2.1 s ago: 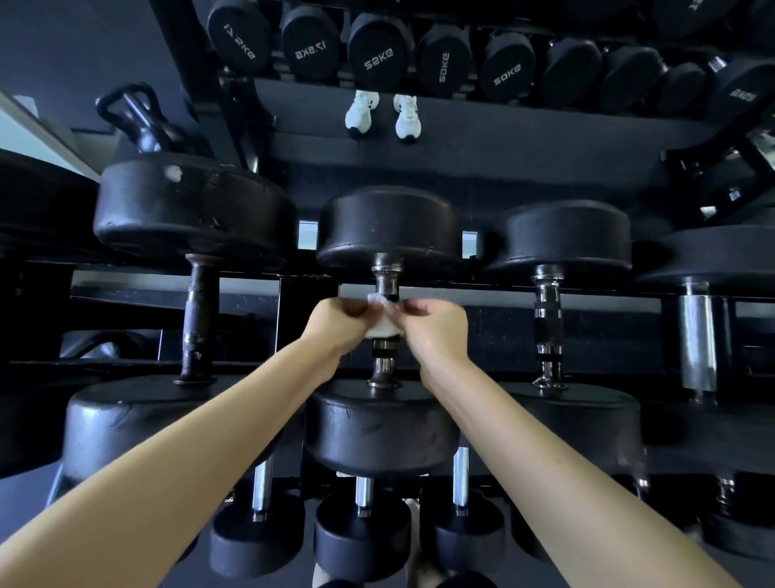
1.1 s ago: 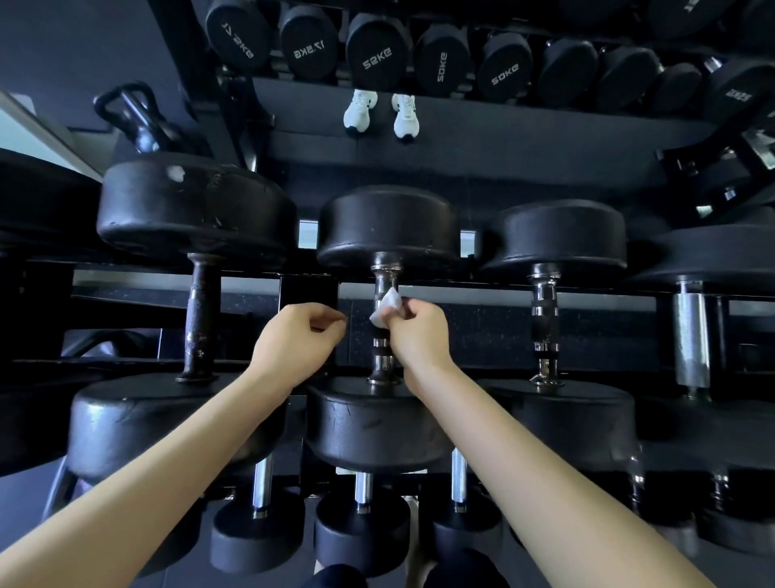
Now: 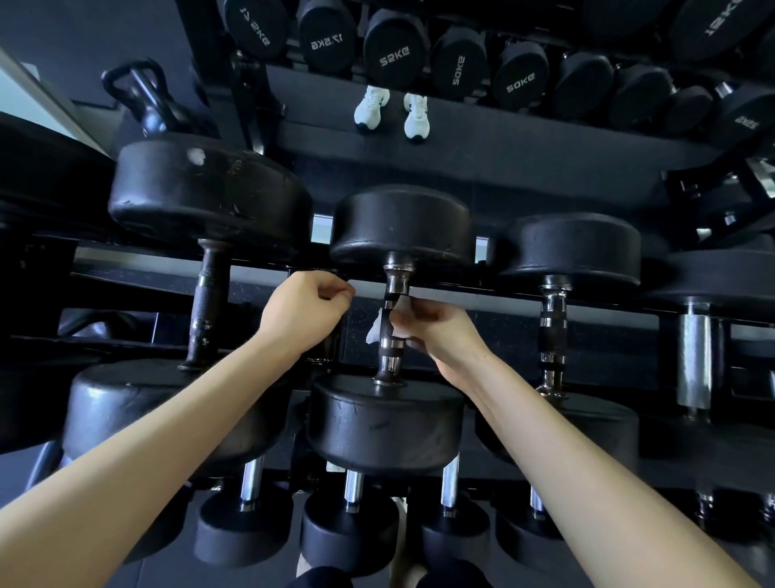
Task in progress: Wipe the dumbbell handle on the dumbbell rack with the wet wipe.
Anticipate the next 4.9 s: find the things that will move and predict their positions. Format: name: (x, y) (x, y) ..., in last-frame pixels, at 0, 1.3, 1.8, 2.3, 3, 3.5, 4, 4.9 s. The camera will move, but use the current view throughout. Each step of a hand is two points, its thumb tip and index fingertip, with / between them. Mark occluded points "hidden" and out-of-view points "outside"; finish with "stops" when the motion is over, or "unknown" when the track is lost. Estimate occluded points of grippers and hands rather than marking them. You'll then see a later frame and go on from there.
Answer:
white wet wipe: (390, 319) (394, 334) (394, 282) (394, 308) (427, 359) (595, 376) (559, 329) (693, 330)
left hand: (346, 292)/(358, 291) (395, 329)/(382, 305) (405, 277)/(392, 280) (411, 310)/(399, 298) (432, 374)/(424, 349) (576, 371)/(593, 357) (543, 322)/(539, 323) (511, 336)/(532, 316)
right hand: (389, 314)/(384, 329) (433, 340)/(392, 340) (469, 319)/(446, 316) (469, 320)/(443, 319) (450, 347)/(444, 329) (602, 379)/(603, 356) (576, 322)/(571, 316) (747, 324)/(747, 334)

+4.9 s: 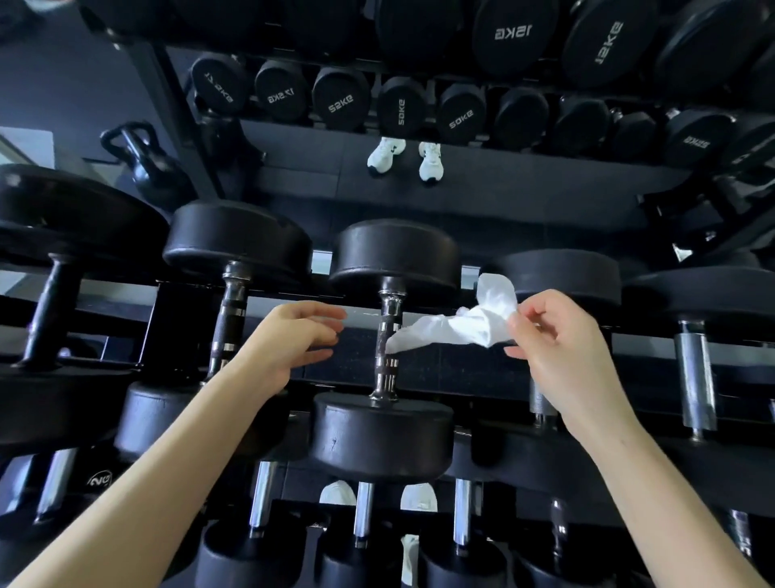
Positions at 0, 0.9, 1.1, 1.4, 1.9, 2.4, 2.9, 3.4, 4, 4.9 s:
white wet wipe: (466, 321) (377, 342) (372, 338) (380, 335) (400, 310) (431, 337) (421, 325) (386, 333) (398, 316) (404, 358)
left hand: (329, 337)/(346, 317) (371, 337)/(368, 336) (368, 327)/(362, 327) (358, 315)/(352, 315) (338, 307)/(320, 289) (340, 312)/(344, 310) (388, 350)/(393, 336) (371, 334)/(364, 338) (358, 292)/(355, 304) (356, 347)/(360, 352)
right hand: (513, 313)/(510, 323) (422, 332)/(412, 326) (401, 317)/(419, 307) (430, 321)/(424, 316) (463, 295)/(456, 290) (444, 311)/(435, 320) (434, 317)/(415, 319) (437, 315)/(419, 318) (450, 313)/(443, 318) (470, 368)/(463, 380)

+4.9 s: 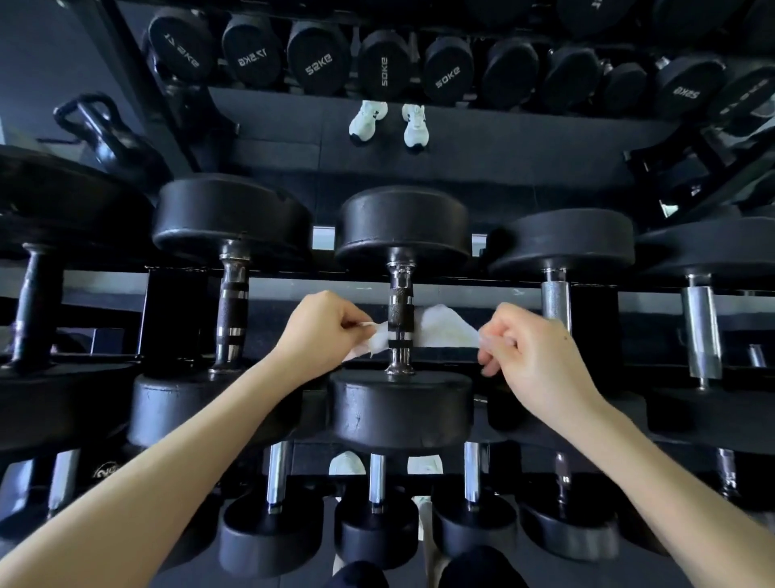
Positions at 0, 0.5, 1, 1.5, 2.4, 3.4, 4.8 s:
white wet wipe: (421, 331) (432, 349) (421, 339) (396, 337) (400, 323) (401, 284) (399, 337)
left hand: (370, 323)/(375, 328) (376, 345)/(375, 352) (379, 334)/(378, 343) (402, 320)/(386, 340) (403, 313)/(390, 328) (399, 289)/(384, 280) (401, 360)/(392, 309)
right hand: (491, 336)/(486, 349) (502, 356)/(503, 376) (465, 333)/(470, 342) (403, 332)/(406, 331) (409, 327)/(403, 325) (404, 278)/(408, 281) (390, 348)/(407, 361)

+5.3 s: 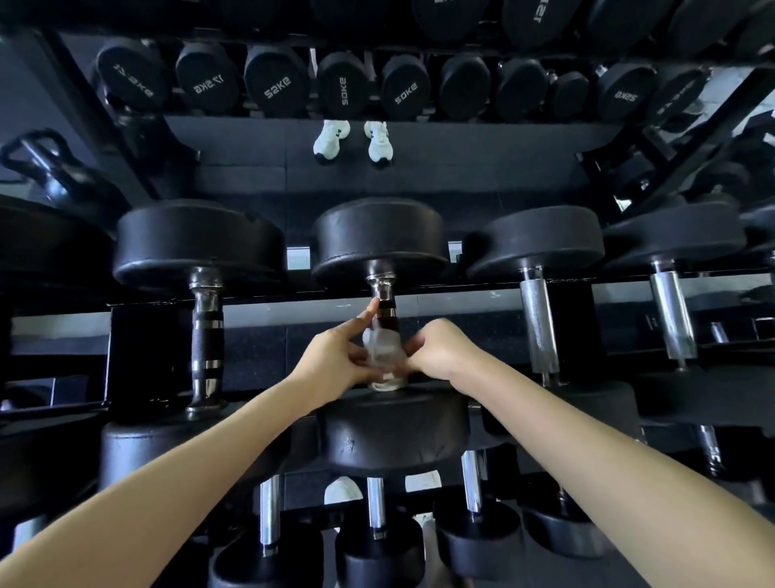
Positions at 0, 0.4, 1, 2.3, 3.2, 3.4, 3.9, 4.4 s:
white wet wipe: (384, 353) (519, 329) (568, 305) (537, 299) (530, 283) (530, 299) (558, 322) (530, 329)
left hand: (389, 376)/(379, 297) (406, 323)/(408, 303) (558, 315)/(560, 308) (545, 313)/(521, 285) (540, 285)/(509, 286) (538, 294)/(514, 299) (544, 346)/(514, 349) (549, 361)/(524, 340)
right hand: (391, 364)/(402, 370) (535, 343)/(539, 345) (562, 304)/(580, 300) (539, 300)/(536, 283) (529, 289)/(531, 297) (532, 300)/(539, 311) (578, 309)/(561, 309) (544, 334)/(546, 324)

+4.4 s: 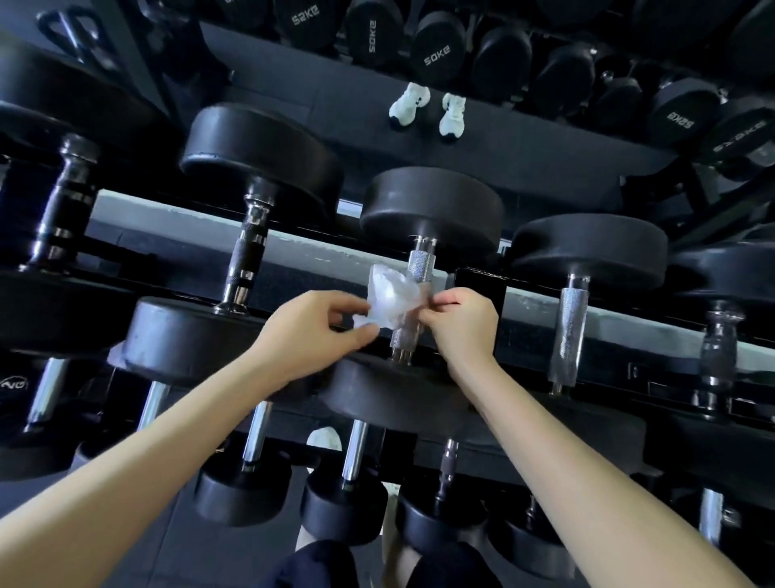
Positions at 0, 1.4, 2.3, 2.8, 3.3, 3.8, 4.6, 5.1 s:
white wet wipe: (392, 298) (415, 297) (425, 299) (417, 325) (440, 273) (391, 295) (377, 345) (387, 321)
left hand: (381, 329)/(376, 305) (415, 289)/(404, 283) (389, 370)/(354, 343) (388, 366)/(355, 343) (390, 368)/(358, 347) (391, 366)/(355, 345) stops
right hand: (416, 311)/(423, 302) (431, 302)/(437, 300) (415, 301)/(424, 301) (417, 331)/(412, 319) (447, 290)/(428, 283) (444, 284)/(409, 309) (377, 346)/(403, 344) (448, 302)/(399, 328)

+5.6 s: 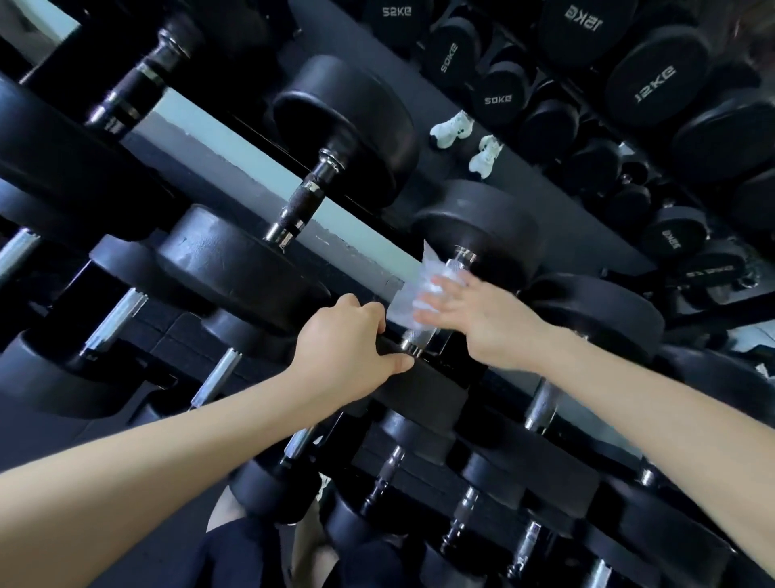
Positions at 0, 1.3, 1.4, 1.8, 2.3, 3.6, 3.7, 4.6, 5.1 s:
white wet wipe: (418, 292) (527, 391) (543, 347) (533, 356) (569, 409) (549, 354) (530, 372) (542, 367) (558, 352)
left hand: (414, 351)/(380, 319) (571, 460)/(522, 412) (569, 457)/(520, 411) (562, 432)/(528, 396) (547, 373)/(561, 374) (524, 336)/(535, 340) (516, 336)/(530, 341) (524, 359)/(550, 345) (558, 340)/(565, 349)
right hand: (483, 317)/(419, 315) (560, 401)/(531, 392) (570, 371)/(540, 361) (555, 378)/(529, 368) (570, 408)/(561, 408) (563, 399)/(544, 374) (551, 409)/(528, 395) (573, 399)/(547, 373) (598, 387)/(548, 360)

